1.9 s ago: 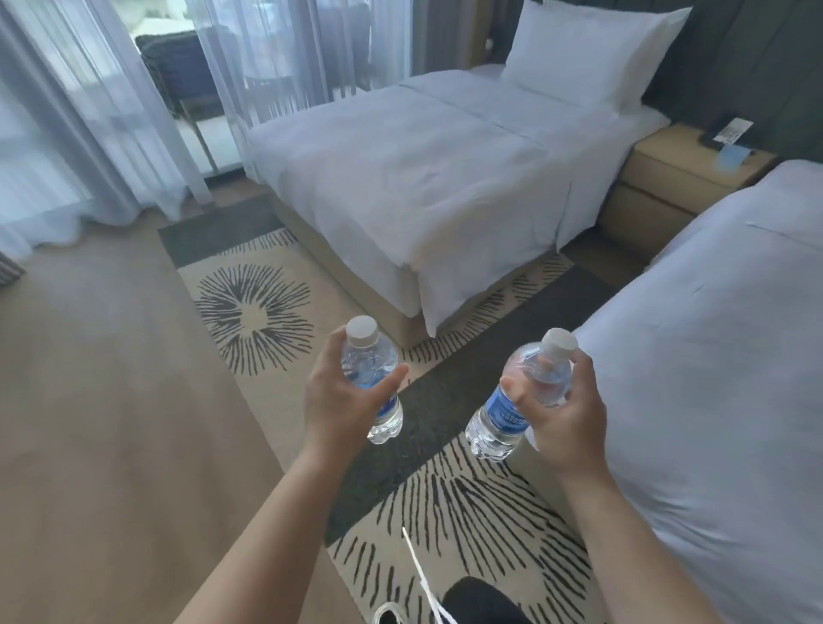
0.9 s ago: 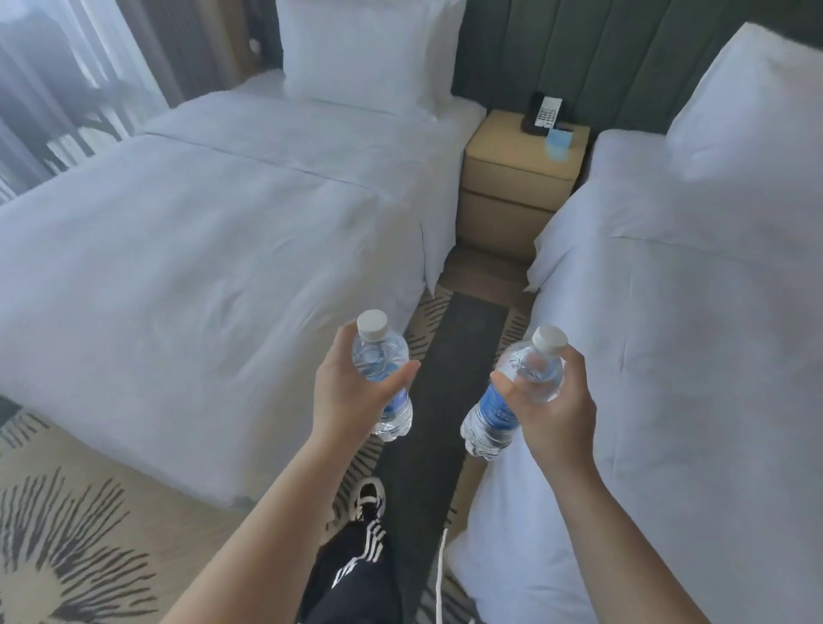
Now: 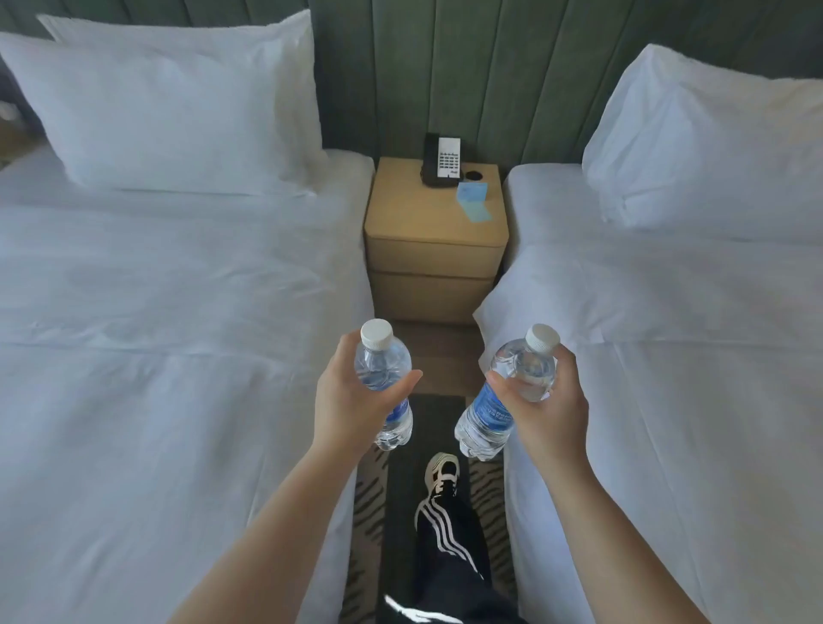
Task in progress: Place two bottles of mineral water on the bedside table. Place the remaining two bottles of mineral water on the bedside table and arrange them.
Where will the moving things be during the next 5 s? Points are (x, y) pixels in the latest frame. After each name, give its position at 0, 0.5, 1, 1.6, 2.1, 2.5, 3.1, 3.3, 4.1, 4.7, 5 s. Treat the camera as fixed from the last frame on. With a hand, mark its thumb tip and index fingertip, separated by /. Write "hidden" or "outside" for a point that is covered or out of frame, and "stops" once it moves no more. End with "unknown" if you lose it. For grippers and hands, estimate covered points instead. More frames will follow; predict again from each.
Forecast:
clear water bottle with blue label: (385, 385) (427, 177) (405, 124) (388, 109) (389, 124) (393, 123) (392, 106) (392, 106) hidden hidden hidden
clear water bottle with blue label: (507, 394) (497, 222) (464, 162) (426, 142) (419, 151) (416, 154) (411, 156) (411, 156) (411, 156) hidden hidden
left hand: (418, 373)/(378, 340) (447, 167)/(421, 157) (420, 117)/(400, 110) (399, 109)/(384, 99) (398, 126)/(387, 117) (402, 127)/(390, 119) (400, 120)/(392, 116) (418, 109)/(414, 105) (537, 190)/(548, 191) (626, 405)/(671, 424) (628, 570)/(679, 612)
right hand: (487, 374)/(532, 339) (487, 173)/(513, 155) (448, 112)/(466, 98) (411, 101)/(424, 98) (405, 124)/(418, 116) (402, 128)/(414, 119) (429, 111)/(437, 112) (454, 117)/(459, 117) (555, 211)/(565, 220) (603, 488)/(613, 517) outside

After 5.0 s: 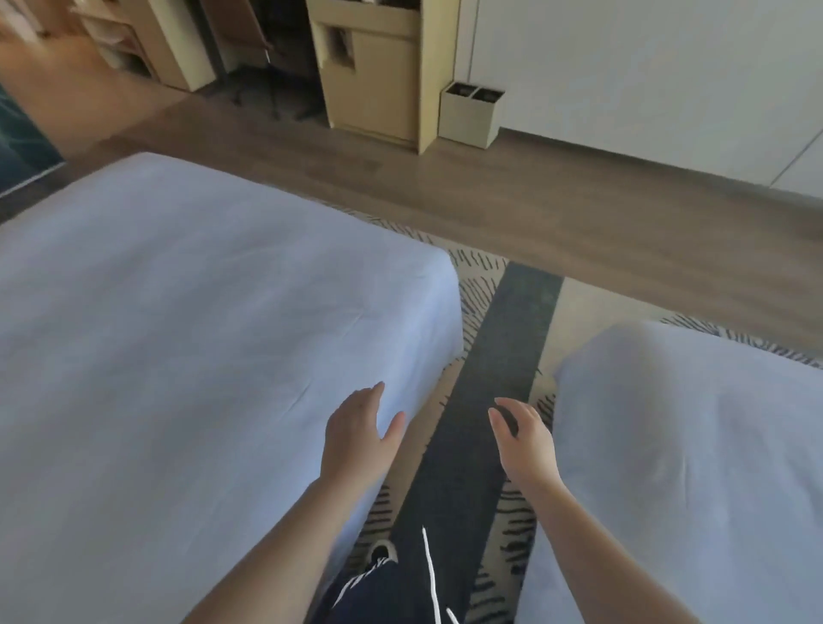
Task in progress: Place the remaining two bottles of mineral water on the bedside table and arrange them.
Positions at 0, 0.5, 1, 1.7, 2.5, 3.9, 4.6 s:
left hand: (400, 410)/(380, 380) (476, 262)/(461, 248) (512, 177)/(498, 170) (455, 105)/(437, 107) (363, 52)/(350, 58) outside outside
right hand: (491, 408)/(496, 396) (531, 269)/(535, 269) (556, 188)/(559, 190) (486, 106)/(482, 108) (384, 53)/(382, 54) outside outside

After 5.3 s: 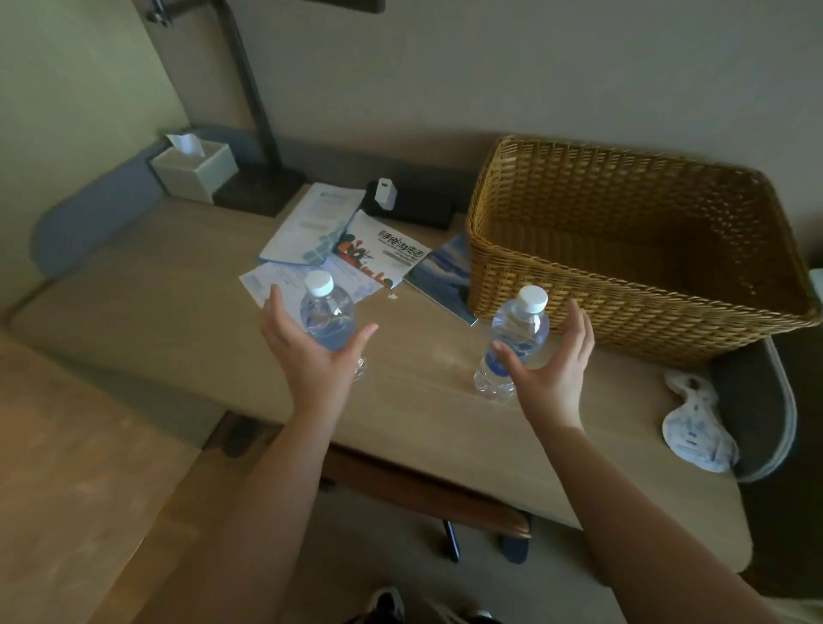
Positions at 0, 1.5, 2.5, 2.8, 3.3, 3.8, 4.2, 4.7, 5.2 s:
clear water bottle with blue label: (331, 322) (781, 614) hidden hidden hidden hidden hidden hidden hidden
clear water bottle with blue label: (512, 344) outside hidden hidden hidden hidden hidden hidden hidden
left hand: (372, 327)/(280, 285) outside unknown
right hand: (495, 344)/(568, 304) outside unknown

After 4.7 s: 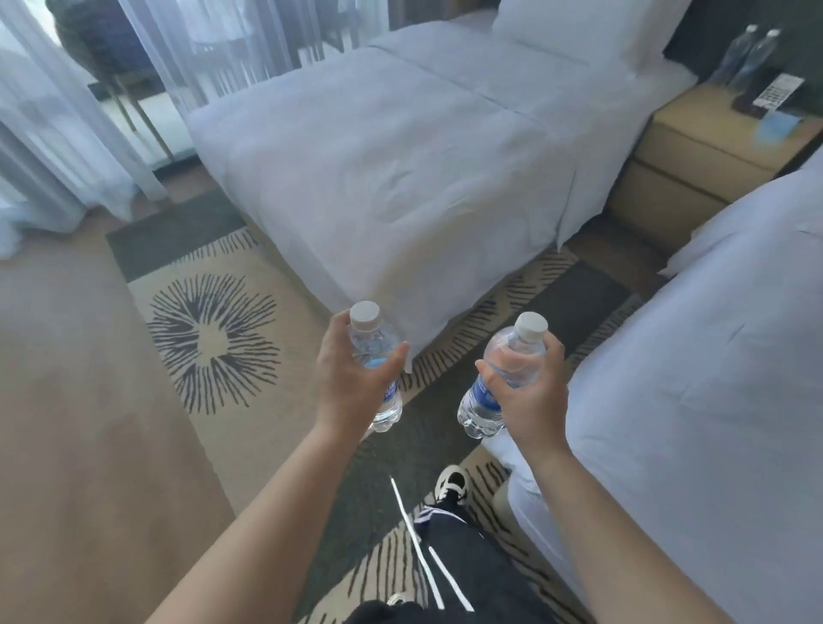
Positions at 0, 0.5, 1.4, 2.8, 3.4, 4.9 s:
clear water bottle with blue label: (375, 367) (505, 189) (649, 70) (739, 47) (721, 69) (720, 69)
clear water bottle with blue label: (503, 376) (579, 204) (689, 100) (783, 60) (745, 73) (741, 75)
left hand: (407, 347)/(372, 319) (535, 169)/(519, 145) (675, 53)/(670, 33) (762, 33)/(756, 22) (736, 61)/(732, 50) (748, 47)/(742, 42)
right hand: (478, 364)/(527, 327) (563, 185)/(605, 166) (684, 76)/(725, 68) (776, 45)/(805, 38) (738, 64)/(758, 57) (760, 52)/(777, 37)

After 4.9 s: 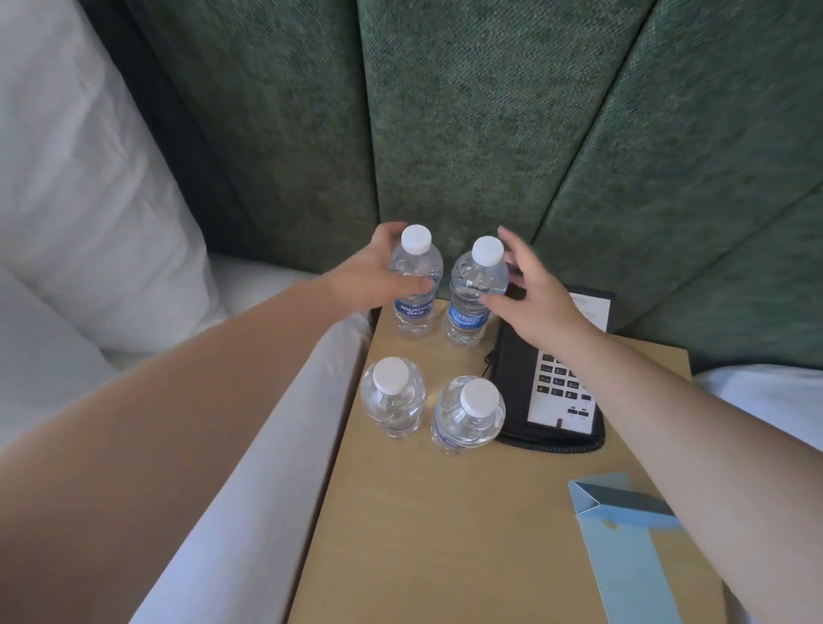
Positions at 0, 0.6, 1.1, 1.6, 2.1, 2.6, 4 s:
clear water bottle with blue label: (415, 280) (417, 278) (427, 269) stops
clear water bottle with blue label: (395, 396) (395, 396) (395, 396) (395, 396) (398, 394) (409, 343) (422, 316)
clear water bottle with blue label: (467, 414) (467, 414) (467, 414) (467, 414) (467, 413) (466, 355) (481, 322)
left hand: (433, 282)/(407, 231) (442, 274)/(412, 242) (451, 266)/(414, 230) (445, 248)/(396, 218) (428, 413)/(411, 357) (432, 350)/(421, 308) (441, 316)/(409, 282)
right hand: (477, 294)/(495, 227) (464, 287)/(494, 255) (458, 276)/(495, 253) (474, 260)/(520, 247) (437, 450)/(460, 359) (439, 368)/(456, 318) (454, 303)/(511, 299)

